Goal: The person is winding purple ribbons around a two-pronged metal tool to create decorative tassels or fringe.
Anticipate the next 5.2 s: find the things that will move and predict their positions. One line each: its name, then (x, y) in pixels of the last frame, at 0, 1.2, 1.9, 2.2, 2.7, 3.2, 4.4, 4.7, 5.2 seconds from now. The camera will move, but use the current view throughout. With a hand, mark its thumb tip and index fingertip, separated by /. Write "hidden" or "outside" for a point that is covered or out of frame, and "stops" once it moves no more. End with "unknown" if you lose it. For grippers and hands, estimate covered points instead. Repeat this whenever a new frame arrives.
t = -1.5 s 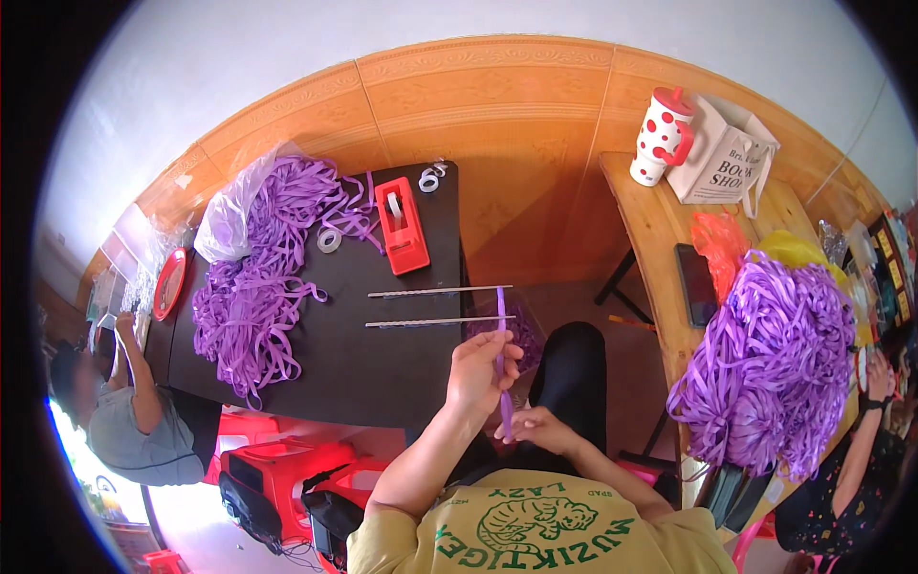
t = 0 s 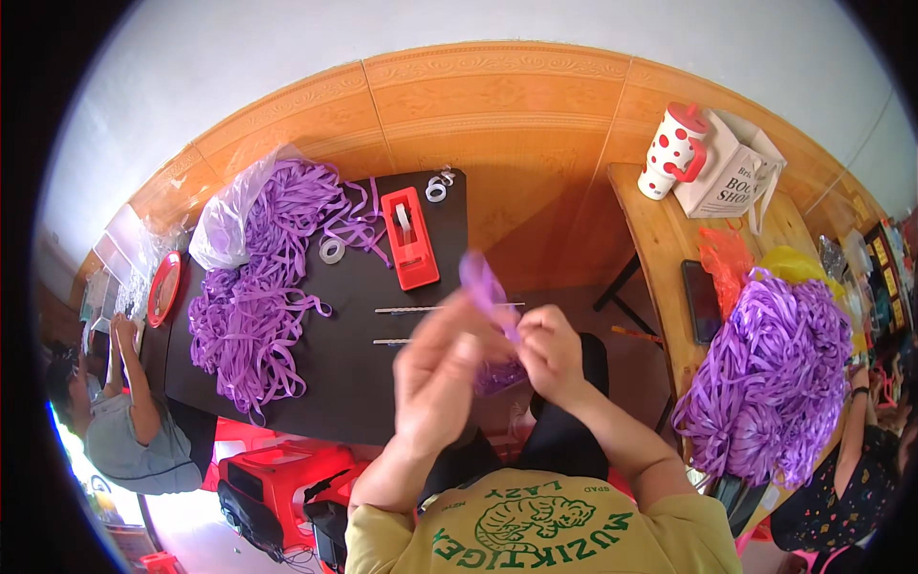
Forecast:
purple ribbon: (491, 298) (513, 322) (506, 341) (507, 340) (507, 350) (508, 355) (516, 360) (514, 363) (519, 341)
left hand: (472, 340)/(486, 307) (505, 328)/(501, 311) (511, 336)/(518, 331) (507, 339)/(515, 332) (507, 340)/(514, 332) (511, 367)/(519, 362) (520, 424)/(531, 430) (512, 428)/(524, 427) (520, 377)/(526, 367)
right hand: (521, 343)/(528, 345) (509, 296)/(506, 300) (518, 384)/(513, 387) (535, 385)/(534, 373) (509, 405)/(511, 399) (515, 428)/(513, 409) (526, 403)/(518, 392) (517, 403)/(513, 395) (520, 349)/(510, 336)

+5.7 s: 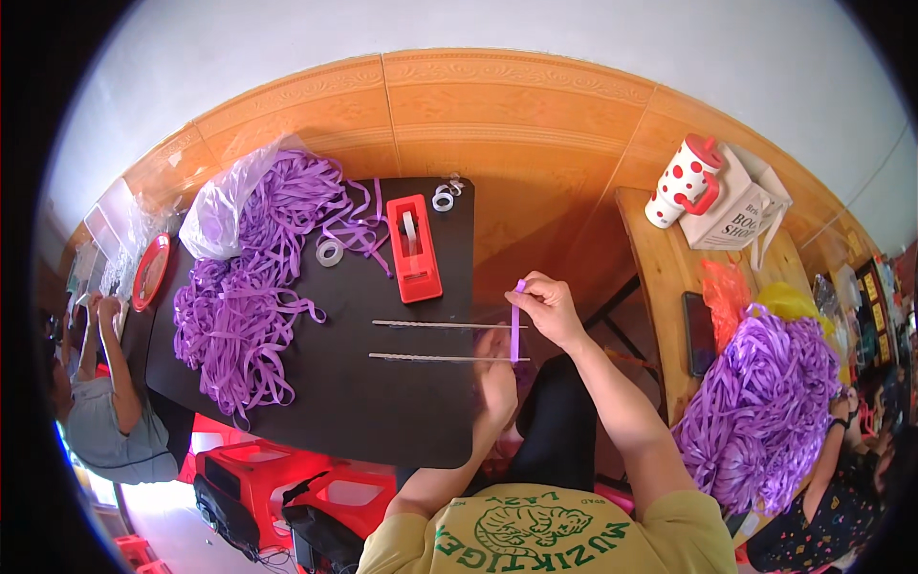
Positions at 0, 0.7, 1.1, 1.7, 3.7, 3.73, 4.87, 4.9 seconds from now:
purple ribbon: (515, 327) (508, 343) (508, 342) (510, 345) (519, 363) stops
left hand: (504, 341)/(499, 325) (510, 352)/(515, 343) (505, 356)/(512, 348) (506, 364)/(516, 350) (502, 347)/(521, 352) (502, 347)/(521, 351) (507, 357)/(521, 353) (506, 357)/(519, 354)
right hand: (511, 297)/(518, 302) (522, 360)/(515, 355) (511, 374)/(507, 369) (511, 374)/(506, 379) (418, 251)/(422, 259) (418, 250)/(421, 258) (440, 285)/(448, 287) (444, 286)/(451, 288)

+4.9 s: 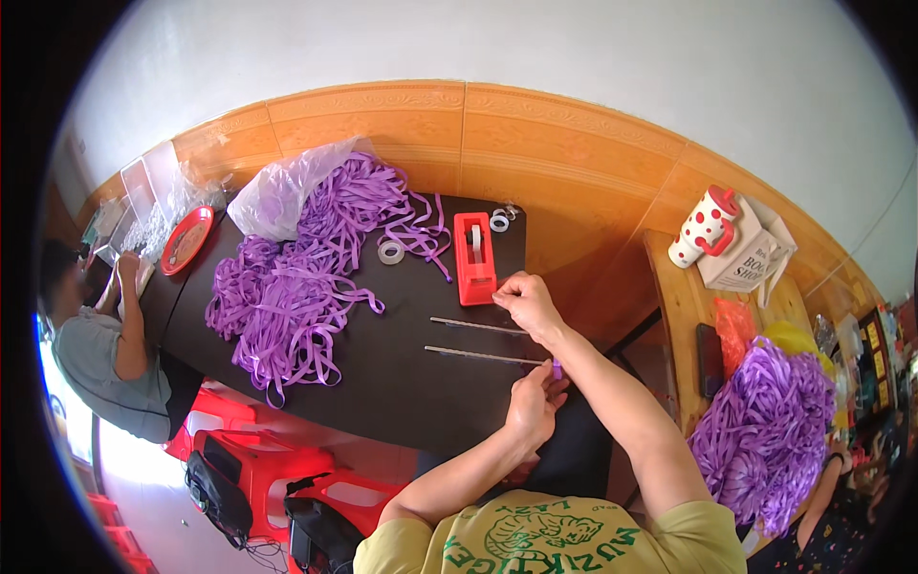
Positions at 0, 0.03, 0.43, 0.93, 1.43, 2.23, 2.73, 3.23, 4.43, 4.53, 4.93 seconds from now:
purple ribbon: (556, 369) (558, 367) (552, 356) (547, 359) stops
piece of clear tape: (492, 296) (494, 297) (556, 330) (548, 337) hidden hidden hidden hidden hidden hidden hidden
left hand: (547, 364)/(558, 363) (546, 364)/(557, 363) (533, 354)/(554, 365) (526, 348)/(544, 362) (535, 342)/(543, 352) (534, 345)/(537, 348) (539, 348)/(541, 348) (540, 348)/(540, 349) (538, 349)/(539, 349) (536, 349)/(539, 349) (540, 358)/(544, 356)
right hand: (492, 296)/(498, 299) (495, 297)/(501, 300) (561, 331)/(564, 340) (553, 348)/(552, 354) (552, 345)/(553, 355) (553, 348)/(556, 357) (556, 346)/(556, 354) (565, 339)/(562, 353) (563, 353)/(558, 355) (560, 353)/(554, 353) (541, 355)/(535, 357)

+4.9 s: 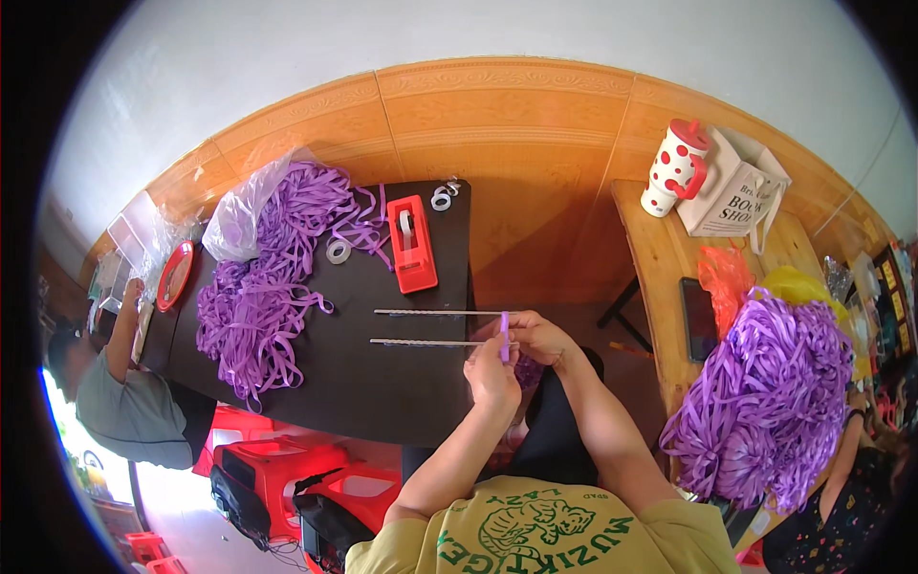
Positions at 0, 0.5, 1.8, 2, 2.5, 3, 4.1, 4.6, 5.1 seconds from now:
purple ribbon: (505, 336) (511, 337) (512, 328) (513, 328) (511, 339) (508, 335) (510, 334) (557, 324) hidden
left hand: (498, 336)/(504, 332) (505, 334)/(503, 332) (515, 331)/(516, 330) (513, 331)/(516, 331) (508, 334)/(511, 331) (502, 338)/(504, 335) (552, 400)/(558, 396) (509, 460)/(517, 462) (372, 407)/(377, 406)
right hand: (500, 332)/(495, 335) (501, 331)/(491, 332) (510, 326)/(510, 324) (509, 325)/(510, 324) (516, 326)/(513, 328) (523, 321)/(525, 324) (506, 321)/(507, 316) (549, 314)/(554, 309) (534, 345)/(536, 347)

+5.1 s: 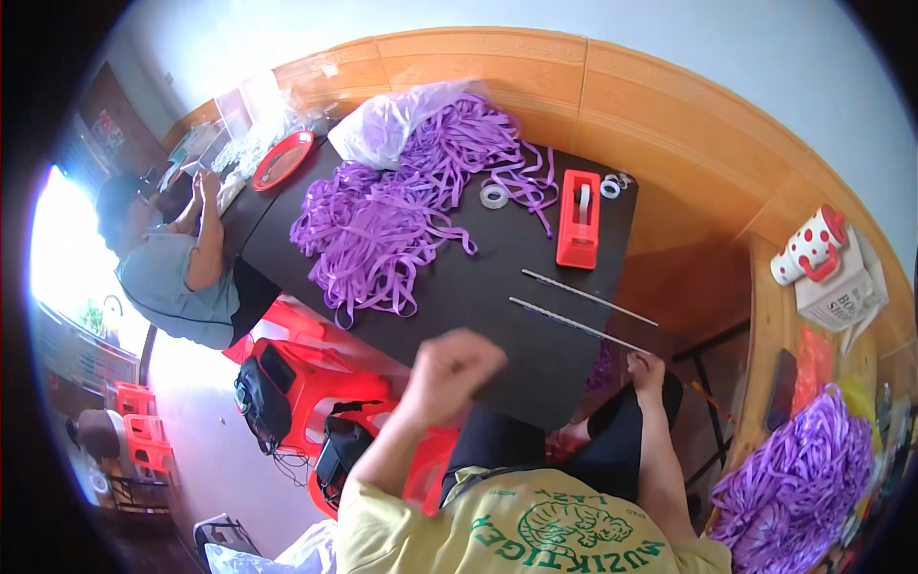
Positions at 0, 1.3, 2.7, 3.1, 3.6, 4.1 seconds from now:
purple ribbon: hidden (557, 343) (674, 400) (647, 408) (638, 413) (647, 395)
left hand: (495, 364)/(501, 365) (555, 435)/(577, 424) (641, 423)/(654, 413) (645, 418)/(646, 412) (638, 415)/(641, 406) (631, 409)/(637, 411)
right hand: (633, 356)/(632, 358) (572, 389)/(573, 375) (708, 390)/(706, 384) (683, 412)/(687, 391) (650, 410)/(655, 395) (662, 387)/(664, 374)

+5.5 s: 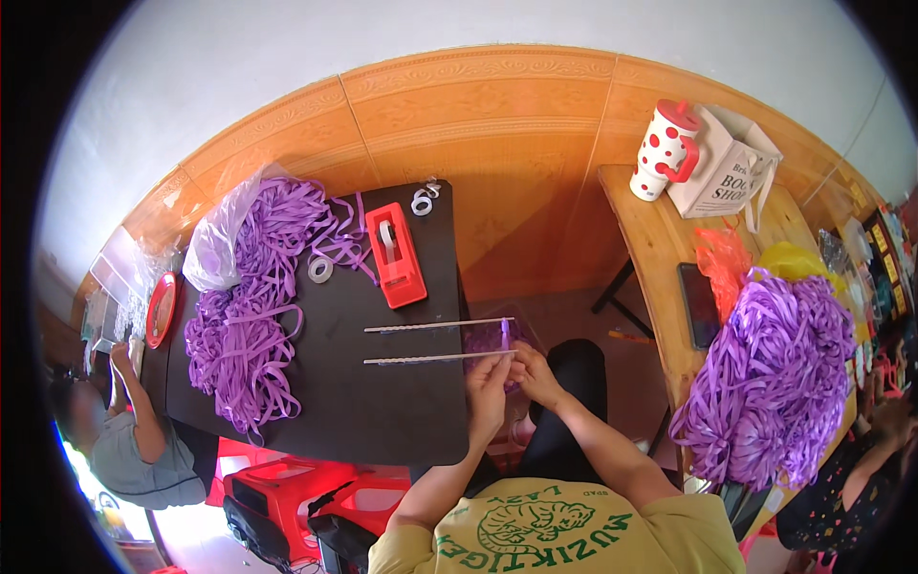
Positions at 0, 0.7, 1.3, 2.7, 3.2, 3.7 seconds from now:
purple ribbon: (506, 339) (503, 364) (501, 363) (508, 365) (504, 367) (503, 371)
left hand: (505, 359)/(512, 354) (508, 368)/(513, 363) (509, 410)/(505, 396) (499, 433)/(493, 433) (483, 441)/(483, 442) (479, 446)/(479, 446)
right hand: (509, 366)/(504, 355) (504, 426)/(506, 429) (503, 421)/(497, 417) (513, 404)/(511, 402) (526, 404)/(519, 398) (527, 417)/(524, 405)

